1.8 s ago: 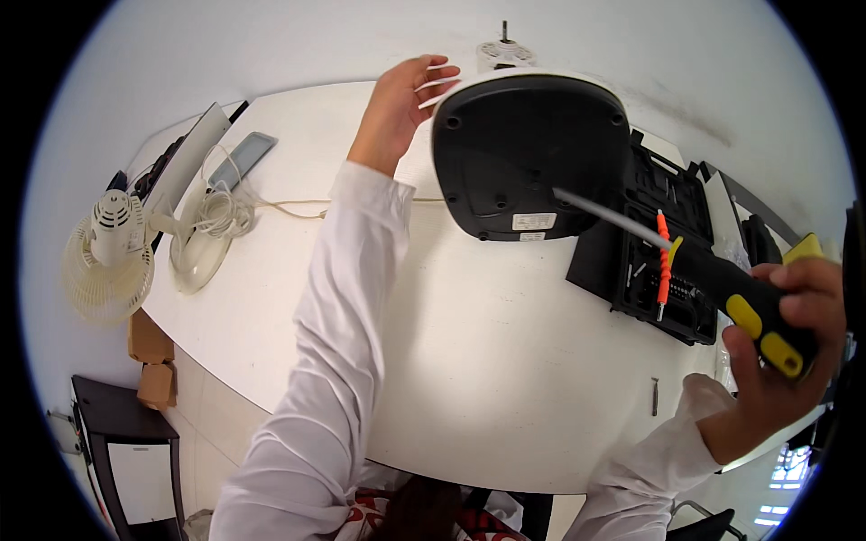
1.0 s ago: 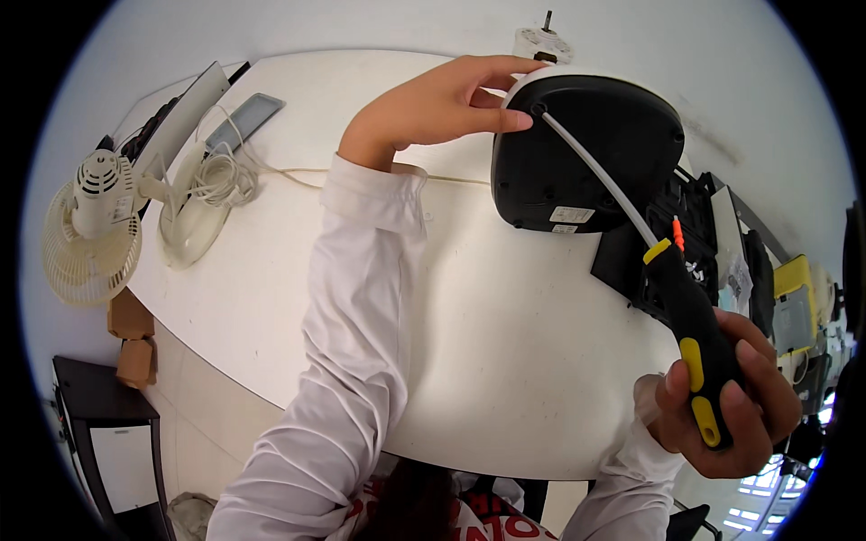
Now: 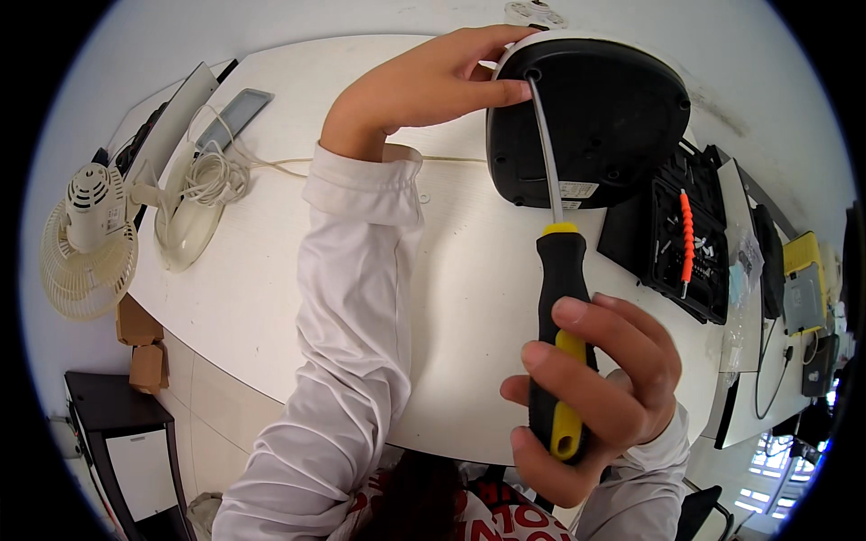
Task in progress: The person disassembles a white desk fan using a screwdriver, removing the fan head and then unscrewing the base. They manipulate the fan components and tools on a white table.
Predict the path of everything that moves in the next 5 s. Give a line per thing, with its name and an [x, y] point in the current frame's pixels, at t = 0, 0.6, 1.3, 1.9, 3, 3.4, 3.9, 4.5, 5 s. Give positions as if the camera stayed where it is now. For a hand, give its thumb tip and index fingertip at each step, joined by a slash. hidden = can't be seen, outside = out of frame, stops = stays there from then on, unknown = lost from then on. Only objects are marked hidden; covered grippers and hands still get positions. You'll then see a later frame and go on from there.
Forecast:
black and yellow screwdriver: [562, 254] [572, 247] [566, 241] [560, 241] [574, 244] [598, 236] [559, 239] [564, 245] [591, 243]
left hand: [517, 89]/[541, 40] [522, 90]/[541, 40] [519, 92]/[539, 42] [526, 96]/[544, 47] stops
right hand: [511, 375]/[513, 442] [525, 379]/[520, 451] [507, 394]/[510, 446] [508, 400]/[497, 448] [502, 409]/[519, 439] [546, 425]/[493, 479] [488, 414]/[444, 442] [500, 404]/[475, 434] [524, 396]/[513, 432]

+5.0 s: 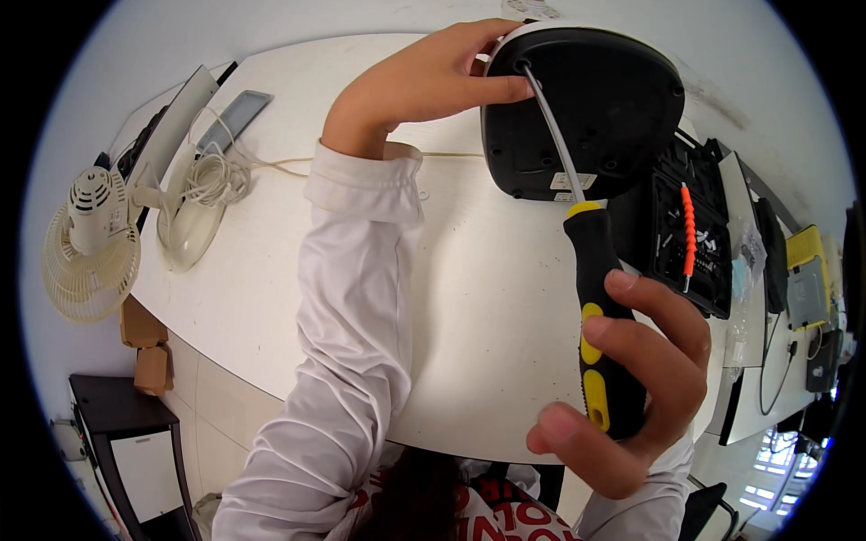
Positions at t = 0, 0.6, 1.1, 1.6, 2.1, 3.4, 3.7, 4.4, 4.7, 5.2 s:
black and yellow screwdriver: [590, 233] [565, 237] [568, 238] [586, 228] [577, 235] hidden [630, 200] [603, 214] [594, 221] [582, 224]
white desk fan body with black-bottomed base: [580, 108] [580, 108] [582, 107] [576, 108] [579, 107] hidden hidden [564, 104] stops
right hand: [524, 389]/[510, 423] [517, 373]/[469, 403] [523, 369]/[515, 371] [549, 374]/[538, 385] [533, 370]/[559, 358] unknown

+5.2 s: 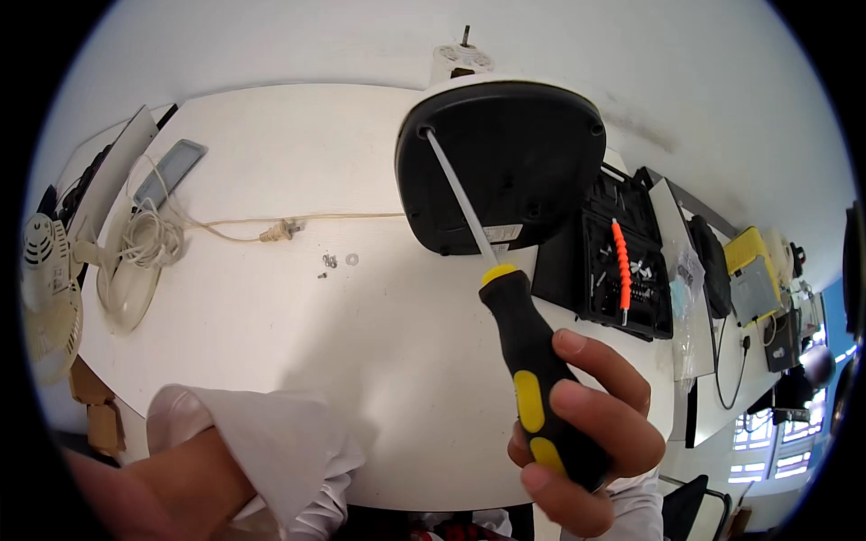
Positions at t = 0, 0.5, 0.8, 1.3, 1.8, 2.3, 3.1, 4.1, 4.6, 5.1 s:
black and yellow screwdriver: [507, 296] [498, 291] [477, 290] [477, 287] [460, 284] [452, 284] [440, 281] [397, 293] [389, 293] [386, 301]
right hand: [509, 436]/[501, 475] [496, 414]/[522, 482] [482, 411]/[499, 443] [485, 403]/[460, 471] [480, 406]/[450, 455] [469, 402]/[444, 444] [451, 400]/[369, 460] [389, 404]/[361, 477] [388, 407]/[361, 476] [388, 427]/[381, 470]

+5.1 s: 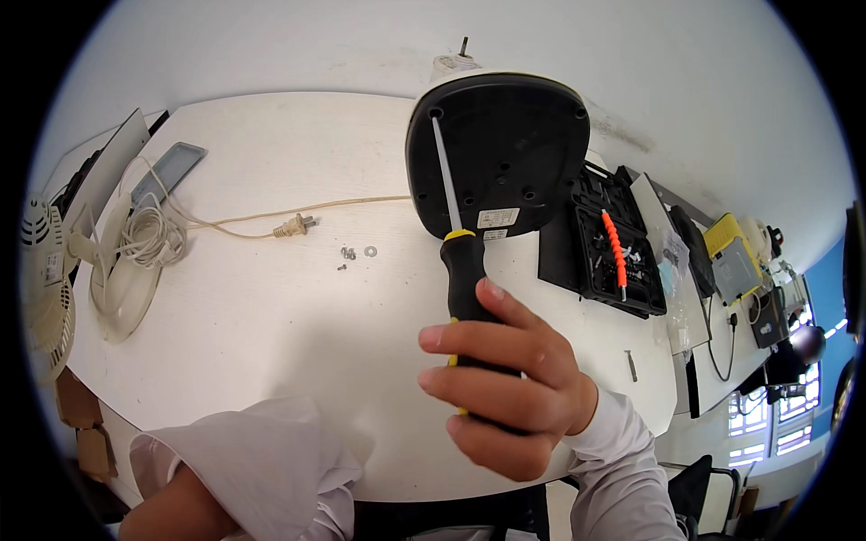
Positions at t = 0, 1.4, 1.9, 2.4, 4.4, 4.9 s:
black and yellow screwdriver: [463, 254] [465, 260] [467, 258] [460, 262] [507, 244] [486, 251]
left hand: [281, 513]/outside outside outside/[430, 522] outside/[408, 537] outside/[394, 487] [412, 160]/[404, 108]
right hand: [457, 383]/[471, 411] [419, 374]/[428, 410] [424, 386]/[410, 431] [442, 365]/[430, 405] [464, 369]/[501, 383] [473, 356]/[447, 370]

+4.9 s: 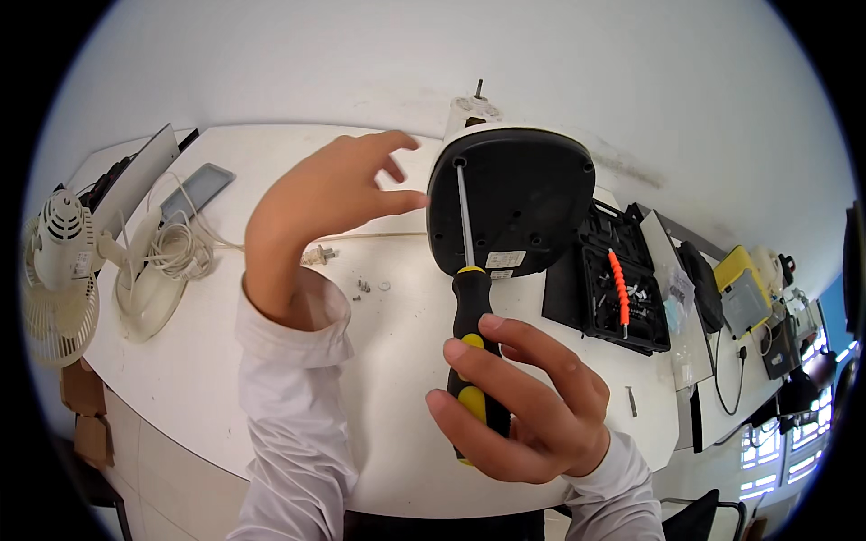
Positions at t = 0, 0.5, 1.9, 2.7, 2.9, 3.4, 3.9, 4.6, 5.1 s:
left hand: [412, 199]/[406, 147] [470, 176]/[461, 131] stops
right hand: [459, 386]/[430, 398] [455, 392]/[427, 414] [450, 406]/[431, 409] [449, 406]/[431, 408] [447, 408]/[429, 406] [447, 408]/[431, 409] [445, 409]/[429, 411] [439, 411]/[405, 432] [449, 418]/[421, 436]

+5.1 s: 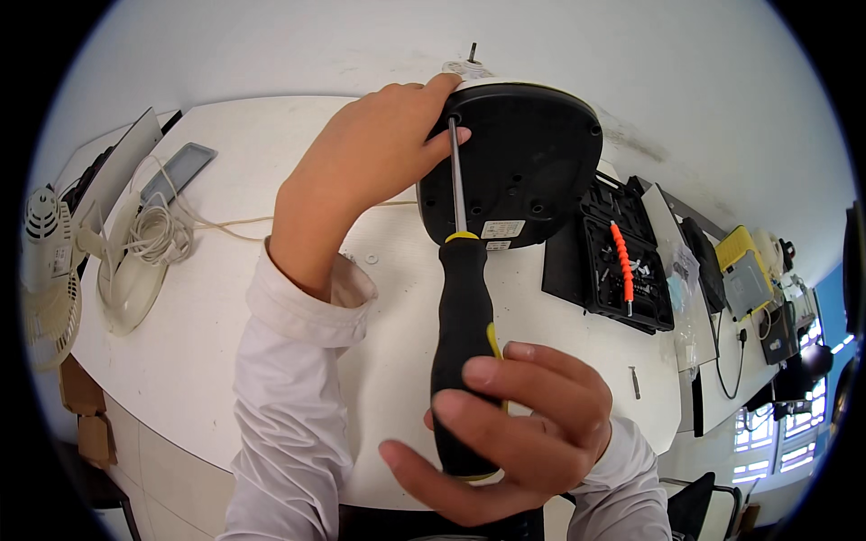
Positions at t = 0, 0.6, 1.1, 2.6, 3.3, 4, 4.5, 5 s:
black and yellow screwdriver: [463, 260] [479, 253] [474, 256] [498, 234] [508, 210] [511, 206] [513, 205] [517, 223]
white desk fan body with black-bottomed base: [509, 162] [509, 162] [509, 162] [507, 152] [509, 145] [506, 146] [515, 147] [509, 152]
left hand: [460, 131]/[453, 85] [457, 130]/[453, 84] [451, 127]/[453, 85] [470, 123]/[468, 71] [475, 104]/[471, 58] [472, 110]/[471, 60] [475, 112]/[474, 61] [479, 126]/[481, 73]
right hand: [443, 416]/[410, 440] [446, 397]/[445, 440] [451, 385]/[446, 439] [486, 367]/[479, 390] [480, 383]/[511, 363] [493, 380]/[526, 354] [518, 387]/[488, 397] [524, 374]/[508, 411]

